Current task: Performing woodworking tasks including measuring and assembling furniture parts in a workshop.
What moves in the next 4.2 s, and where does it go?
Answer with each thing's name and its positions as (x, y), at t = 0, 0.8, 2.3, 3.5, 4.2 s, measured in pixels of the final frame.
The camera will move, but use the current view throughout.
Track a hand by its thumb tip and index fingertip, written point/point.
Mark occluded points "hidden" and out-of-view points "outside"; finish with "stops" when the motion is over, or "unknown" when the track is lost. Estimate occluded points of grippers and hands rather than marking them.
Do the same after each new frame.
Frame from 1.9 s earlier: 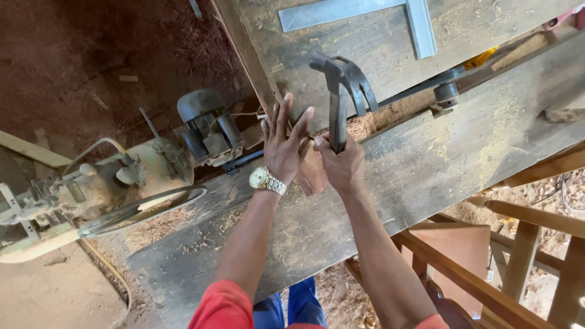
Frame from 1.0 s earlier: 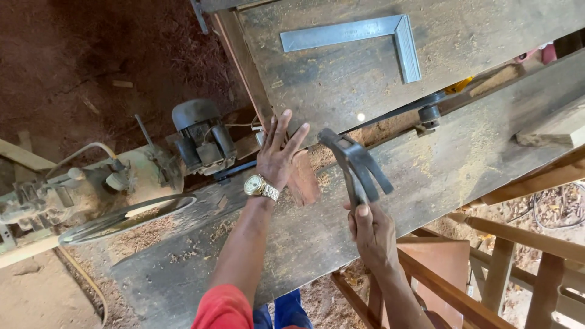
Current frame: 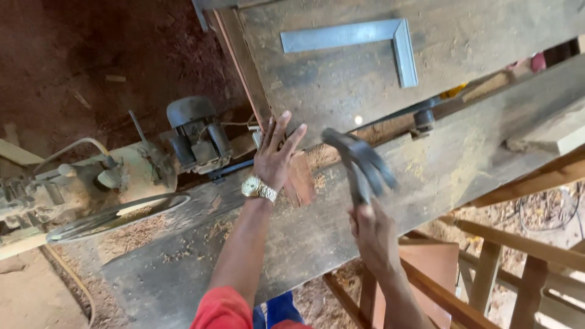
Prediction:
claw hammer: (359, 183) (337, 175) (357, 216) outside outside
left hand: (296, 148)/(304, 124) (293, 146)/(306, 123) (288, 142)/(303, 118) outside outside
right hand: (363, 204)/(351, 216) (344, 198)/(343, 214) (363, 235)/(349, 248) outside outside

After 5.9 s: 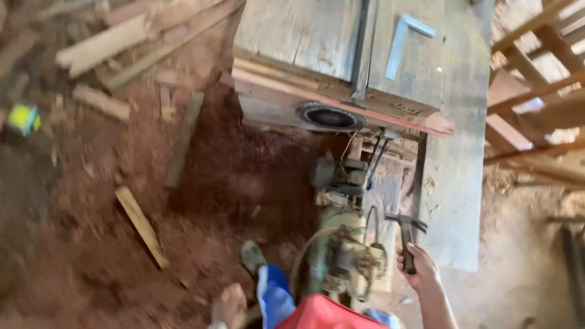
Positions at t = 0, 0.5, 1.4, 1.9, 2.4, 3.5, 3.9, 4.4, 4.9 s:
claw hammer: (407, 239) (356, 203) (390, 165) (413, 77) (409, 83) stops
metal try square: (399, 38) (399, 38) (399, 38) (399, 38) (390, 46) (394, 23) stops
long metal saw fence: (366, 41) (366, 41) (366, 41) (366, 41) (366, 41) (355, 41) (360, 31) (360, 13) (363, 5)
right hand: (410, 249)/(408, 249) (350, 206)/(349, 213) (380, 171)/(381, 176) (404, 85)/(409, 90) (381, 57)/(395, 55) (343, 94)/(351, 107) (345, 99)/(351, 108) (361, 90)/(357, 98) (343, 78)/(367, 82)

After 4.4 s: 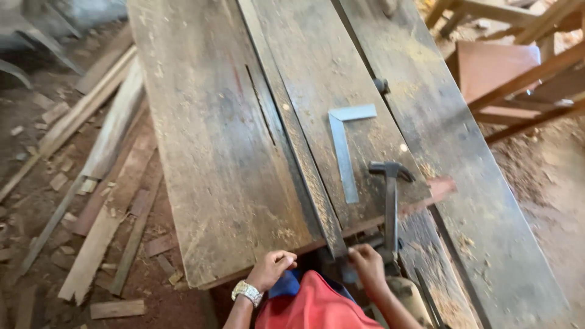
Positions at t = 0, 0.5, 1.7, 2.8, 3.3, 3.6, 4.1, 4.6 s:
metal try square: (341, 146) (341, 146) (341, 146) (345, 149) (346, 145) (342, 146) (315, 82) (206, 157)
long metal saw fence: (291, 123) (288, 107) (281, 116) (282, 113) (281, 107) (277, 95) (279, 109) (286, 126)
left hand: (292, 258)/(295, 260) (322, 171)/(295, 158) (300, 179)/(283, 153) (347, 186)/(357, 185) (346, 180)/(358, 182) (340, 182)/(351, 182) (317, 46)/(321, 45) (266, 133)/(260, 137)
right hand: (351, 247)/(351, 251) (325, 248)/(351, 228) (317, 255)/(334, 232) (321, 260)/(339, 229) (321, 254)/(338, 228) (319, 253)/(337, 230) stops

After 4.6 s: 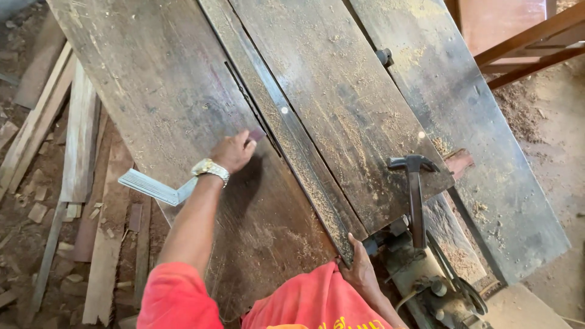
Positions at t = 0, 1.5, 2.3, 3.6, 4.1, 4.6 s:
metal try square: (189, 187) (204, 177) stops
long metal saw fence: (272, 117) (278, 128) stops
left hand: (253, 140)/(247, 145) (269, 145)/(259, 150) stops

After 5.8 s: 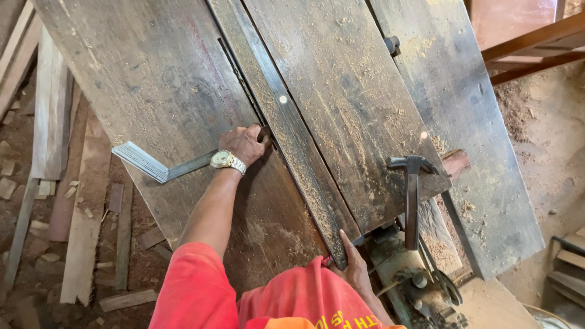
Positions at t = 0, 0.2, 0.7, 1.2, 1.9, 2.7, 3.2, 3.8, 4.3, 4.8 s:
metal try square: (192, 165) (191, 167) (160, 142) (155, 102) (158, 94) (155, 97) (156, 96) (159, 106) (176, 152) (186, 166)
long metal saw fence: (276, 117) (275, 117) (266, 99) (259, 67) (250, 62) (250, 68) (252, 69) (254, 79) (274, 114) (277, 121)
left hand: (267, 137)/(253, 143) (267, 137)/(254, 144) (233, 97)/(223, 100) (231, 76)/(223, 78) (233, 73)/(225, 70) (234, 74)/(225, 73) (233, 75)/(225, 75) (234, 79)/(225, 82) (253, 128)/(242, 126) (262, 138)/(251, 139)
right hand: (328, 264)/(343, 230) (328, 265)/(344, 231) (328, 245)/(348, 222) (274, 71)/(282, 55) (209, 19)/outside (215, 10)/outside (216, 14)/outside (282, 101)/(282, 100) (348, 257)/(359, 245) (334, 271)/(350, 246)

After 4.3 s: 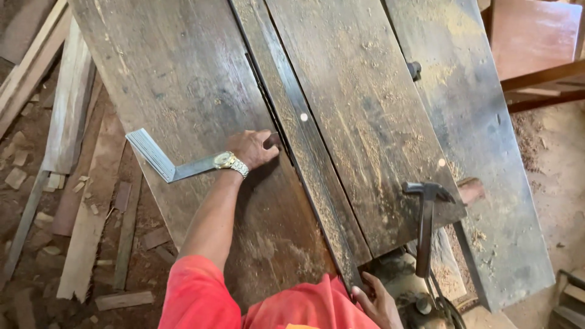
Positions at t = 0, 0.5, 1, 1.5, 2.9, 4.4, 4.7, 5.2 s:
metal try square: (196, 167) (204, 182) stops
long metal saw fence: (293, 133) (297, 141) (298, 141) stops
left hand: (275, 149)/(263, 145) (283, 159)/(271, 159) (283, 160)/(271, 161) stops
right hand: (357, 285)/(368, 273) (343, 299)/(359, 273) (338, 301)/(356, 269) stops

